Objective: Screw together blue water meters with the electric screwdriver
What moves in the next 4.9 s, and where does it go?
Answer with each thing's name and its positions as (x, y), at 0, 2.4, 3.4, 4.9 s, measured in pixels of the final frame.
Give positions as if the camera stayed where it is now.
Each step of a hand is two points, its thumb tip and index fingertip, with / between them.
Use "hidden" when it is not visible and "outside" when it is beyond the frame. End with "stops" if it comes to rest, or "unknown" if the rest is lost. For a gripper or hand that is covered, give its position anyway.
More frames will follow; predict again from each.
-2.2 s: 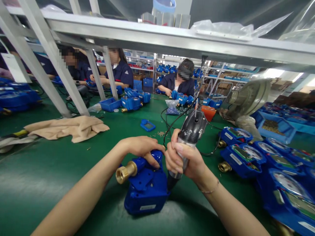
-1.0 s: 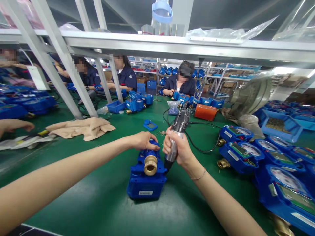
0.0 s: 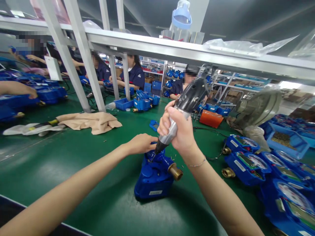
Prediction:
blue water meter with brass fitting: (156, 176) hidden (155, 160) (153, 173)
black and silver electric screwdriver: (178, 117) (146, 126) (148, 128) (150, 118)
right hand: (169, 108)/(170, 109) (137, 126)/(139, 126) (142, 125)/(141, 124) (143, 117)/(145, 114)

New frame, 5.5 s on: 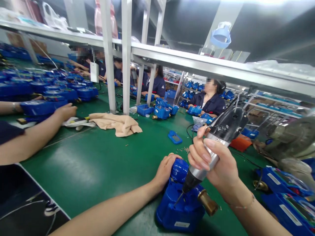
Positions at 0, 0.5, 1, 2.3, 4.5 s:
blue water meter with brass fitting: (181, 199) (183, 193) (174, 190) (175, 188) (184, 191)
black and silver electric screwdriver: (213, 148) (205, 154) (198, 166) (199, 164) (209, 177)
left hand: (174, 156)/(182, 160) (175, 156)/(182, 160) (175, 156)/(182, 160) (174, 155)/(181, 159) (179, 222)/(167, 182)
right hand: (205, 140)/(204, 137) (197, 144)/(193, 142) (187, 154)/(186, 154) (189, 152)/(190, 156) (197, 190)/(192, 174)

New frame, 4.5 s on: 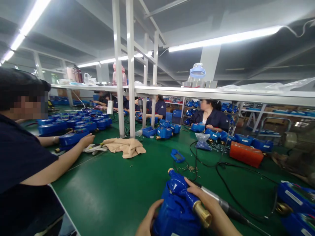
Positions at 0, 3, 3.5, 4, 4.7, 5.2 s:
blue water meter with brass fitting: (179, 206) (173, 197) (161, 187) (163, 195) (170, 200) (170, 197)
blue plastic display cover: hidden (180, 185) (177, 179) (179, 179) (186, 198) (192, 197)
left hand: outside/(165, 199) (179, 204)/(188, 180) (182, 189)/(179, 183) (177, 193)/(186, 184) (170, 215)/(181, 192) (174, 211)/(179, 190)
right hand: (192, 205)/(186, 188) (169, 213)/(178, 180) unknown

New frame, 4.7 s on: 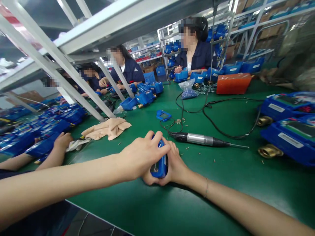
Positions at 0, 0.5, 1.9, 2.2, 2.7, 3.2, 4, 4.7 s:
blue water meter with brass fitting: (154, 161) (153, 159) (145, 160) (145, 159) (145, 160) (145, 160) (147, 168) (156, 174)
black and silver electric screwdriver: (201, 140) (201, 140) (201, 140) (201, 140) (201, 140) (201, 140) (201, 140) (203, 117)
blue plastic display cover: (159, 161) (159, 159) (173, 109) (161, 112) (170, 105) stops
left hand: (154, 175)/(163, 151) (157, 170)/(160, 150) (174, 97)/(176, 104) (163, 106)/(160, 105) (167, 104)/(164, 102) (135, 135)/(142, 135) (150, 188)/(130, 163) (162, 196)/(140, 173)
right hand: (155, 182)/(161, 136) (154, 182)/(159, 137) (154, 185)/(159, 139) (153, 183)/(159, 139) (154, 182)/(158, 139) (155, 179)/(158, 139) (171, 147)/(171, 135) (191, 127)/(195, 122)

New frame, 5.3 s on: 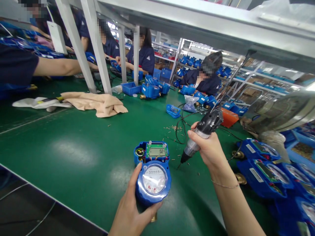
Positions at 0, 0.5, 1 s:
black and silver electric screwdriver: (200, 136) (233, 121) (209, 110)
right hand: (188, 132)/(193, 128) (208, 119)/(216, 111) (188, 106)/(201, 100)

